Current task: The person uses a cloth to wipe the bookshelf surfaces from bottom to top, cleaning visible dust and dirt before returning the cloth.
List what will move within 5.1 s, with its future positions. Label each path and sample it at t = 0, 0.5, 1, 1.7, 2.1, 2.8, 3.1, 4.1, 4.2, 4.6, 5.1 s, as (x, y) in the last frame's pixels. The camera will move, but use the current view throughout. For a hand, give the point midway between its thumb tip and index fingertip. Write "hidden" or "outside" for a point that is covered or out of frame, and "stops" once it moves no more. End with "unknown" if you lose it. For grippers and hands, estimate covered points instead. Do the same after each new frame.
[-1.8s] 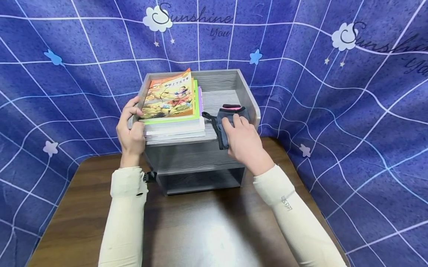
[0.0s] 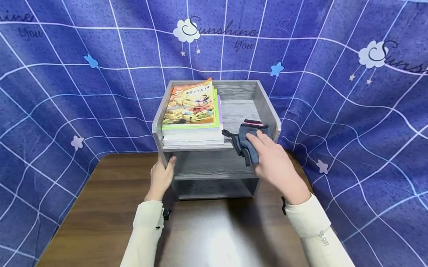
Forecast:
gray and pink cleaning cloth: (250, 139) (237, 81) (129, 102) (136, 128) (136, 132) (143, 104) (149, 97) (173, 74) (181, 74) (208, 73) (237, 72)
right hand: (249, 147) (231, 88) (141, 100) (149, 125) (143, 121) (150, 94) (151, 85) (184, 80) (192, 79) (219, 77) (249, 75)

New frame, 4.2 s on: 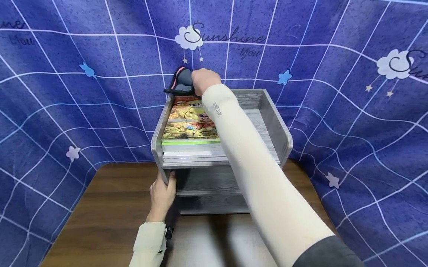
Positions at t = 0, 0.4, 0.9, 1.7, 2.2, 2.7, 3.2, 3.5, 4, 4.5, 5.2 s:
gray and pink cleaning cloth: (183, 82) (211, 81) (243, 79) (257, 99) (266, 115) (276, 138) (280, 150) (279, 159) (275, 171) (267, 190) (263, 200)
right hand: (195, 86) (223, 85) (255, 83) (270, 96) (279, 110) (291, 131) (295, 152) (294, 162) (288, 174) (276, 190) (270, 201)

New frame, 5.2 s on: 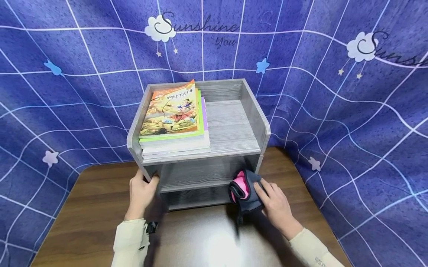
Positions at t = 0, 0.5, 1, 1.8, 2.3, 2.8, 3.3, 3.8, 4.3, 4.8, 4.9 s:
gray and pink cleaning cloth: (246, 192) (247, 195) (244, 205) (268, 191) (294, 104) (253, 138) (251, 158) (250, 166) (246, 181) (245, 191) (244, 191)
right hand: (253, 192) (253, 194) (250, 203) (277, 179) (293, 119) (266, 134) (263, 157) (260, 169) (254, 182) (251, 195) (251, 196)

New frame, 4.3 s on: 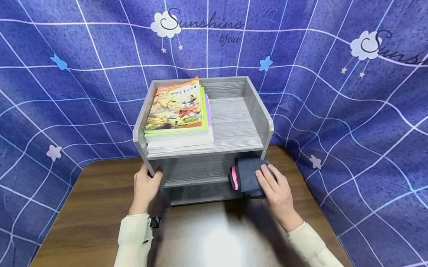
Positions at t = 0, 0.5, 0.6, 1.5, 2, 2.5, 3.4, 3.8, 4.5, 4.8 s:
gray and pink cleaning cloth: (248, 177) (247, 187) (246, 187) (242, 203) (238, 206) (218, 218) (228, 220) (227, 218) stops
left hand: (153, 167) (153, 167) (153, 167) (153, 167) (153, 166) (153, 167) (184, 202) (240, 226) (232, 214) (231, 220)
right hand: (256, 178) (253, 192) (253, 192) (247, 205) (245, 207) (227, 210) (270, 148) (258, 122) stops

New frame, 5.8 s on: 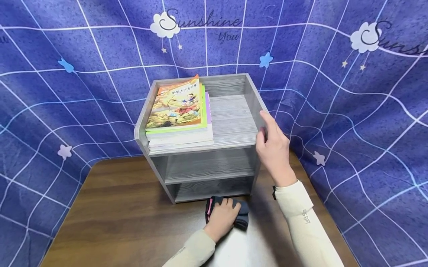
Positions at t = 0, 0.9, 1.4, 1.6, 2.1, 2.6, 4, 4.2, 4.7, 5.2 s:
gray and pink cleaning cloth: (227, 213) (126, 185) (114, 83) (133, 63) (156, 84) (144, 104) (157, 184) (160, 191) (168, 201) (171, 209)
left hand: (231, 211) (118, 163) (103, 69) (124, 60) (148, 83) (139, 105) (157, 184) (158, 191) (163, 203) (168, 211)

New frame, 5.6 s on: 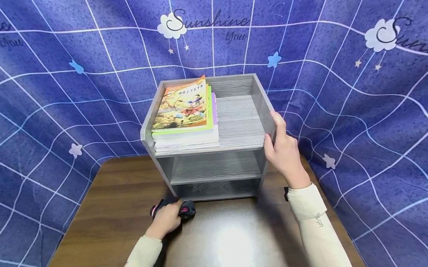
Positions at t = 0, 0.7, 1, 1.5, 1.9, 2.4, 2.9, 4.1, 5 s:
gray and pink cleaning cloth: (176, 210) (110, 152) (153, 139) (152, 148) (154, 163) (164, 186) (175, 202) (248, 178) (260, 155)
left hand: (175, 212) (110, 147) (140, 137) (146, 145) (151, 161) (160, 185) (169, 202) (245, 173) (254, 145)

